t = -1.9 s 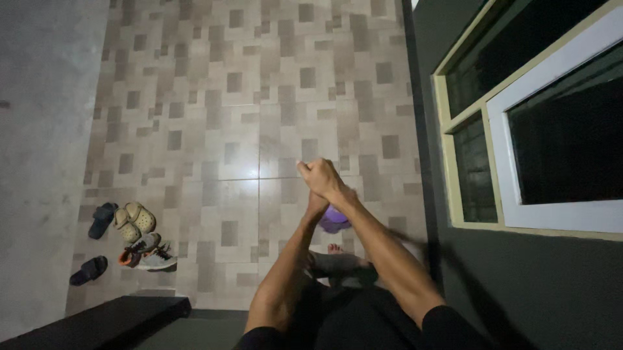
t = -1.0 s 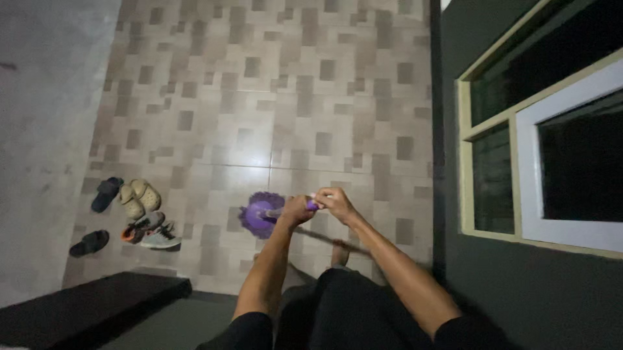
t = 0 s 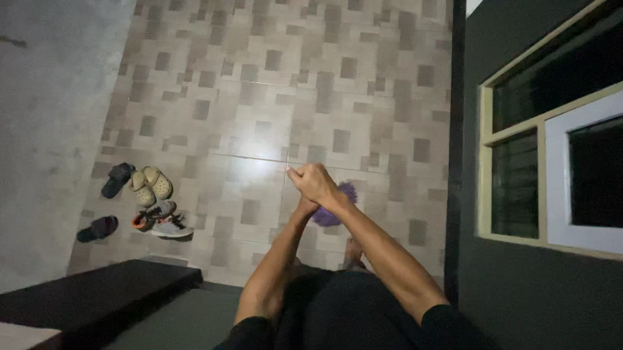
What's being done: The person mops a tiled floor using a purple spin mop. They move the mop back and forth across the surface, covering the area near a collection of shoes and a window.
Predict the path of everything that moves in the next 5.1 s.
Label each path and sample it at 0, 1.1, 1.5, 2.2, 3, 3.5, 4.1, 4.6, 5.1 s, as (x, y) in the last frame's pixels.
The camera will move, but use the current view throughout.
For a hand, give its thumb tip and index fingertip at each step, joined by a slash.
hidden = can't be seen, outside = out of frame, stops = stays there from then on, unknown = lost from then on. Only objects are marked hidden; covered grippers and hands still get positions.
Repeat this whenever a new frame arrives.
purple spin mop: (331, 209) (230, 165) (239, 187) (232, 175) (218, 171) (265, 208) (197, 199) (204, 200) (283, 204)
left hand: (333, 188)/(330, 177) (276, 183)/(274, 180) (278, 176)/(276, 173) (268, 187)/(271, 182) (256, 177)/(254, 180) (269, 180)/(265, 166) (245, 193)/(243, 191) (249, 179)/(250, 172) (273, 189)/(274, 178)
right hand: (287, 170)/(307, 185) (266, 171)/(266, 185) (238, 150)/(250, 169) (241, 176)/(247, 187) (221, 166)/(231, 185) (218, 163)/(232, 179) (221, 173)/(225, 190) (222, 158)/(227, 177) (208, 174)/(225, 188)

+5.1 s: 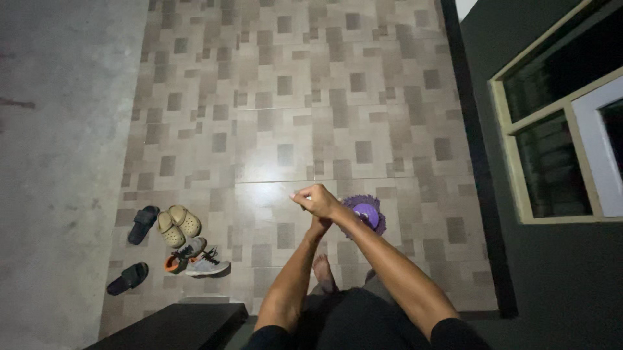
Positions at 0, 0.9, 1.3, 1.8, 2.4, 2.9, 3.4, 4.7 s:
purple spin mop: (361, 215) (267, 223) (322, 215) (361, 184) (294, 156) (331, 136) (392, 117) (376, 115)
left hand: (340, 203)/(338, 193) (314, 212)/(312, 212) (332, 181)/(327, 172) (348, 174)/(347, 167) (333, 156)/(327, 158) (349, 123)/(345, 124) (376, 109)/(374, 103) (383, 104)/(378, 100)
right hand: (292, 195)/(309, 207) (320, 193)/(323, 207) (303, 162)/(317, 177) (314, 157)/(321, 168) (338, 126)/(341, 142) (333, 76)/(343, 96) (340, 81)/(353, 94) (362, 53)/(374, 73)

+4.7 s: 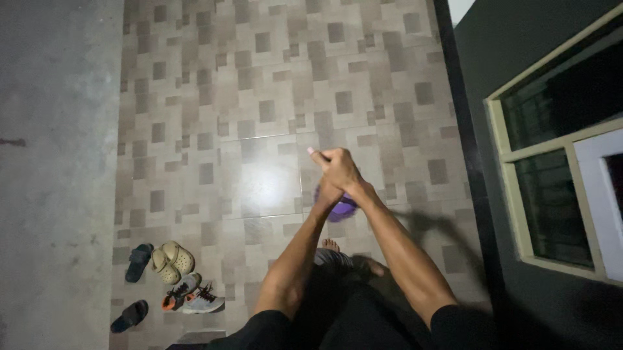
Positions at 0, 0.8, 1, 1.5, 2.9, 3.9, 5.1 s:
purple spin mop: (339, 204) (295, 193) (268, 188) (268, 190) (243, 214) (323, 179) (281, 127)
left hand: (351, 179)/(347, 171) (329, 195)/(327, 191) (313, 206)/(310, 201) (305, 181)/(301, 177) (295, 209)/(294, 204) (335, 163)/(334, 155) (309, 159)/(314, 165)
right hand: (312, 154)/(328, 174) (327, 181)/(331, 193) (314, 203)/(316, 212) (283, 158)/(293, 177) (291, 193)/(297, 208) (295, 139)/(311, 149) (320, 170)/(324, 172)

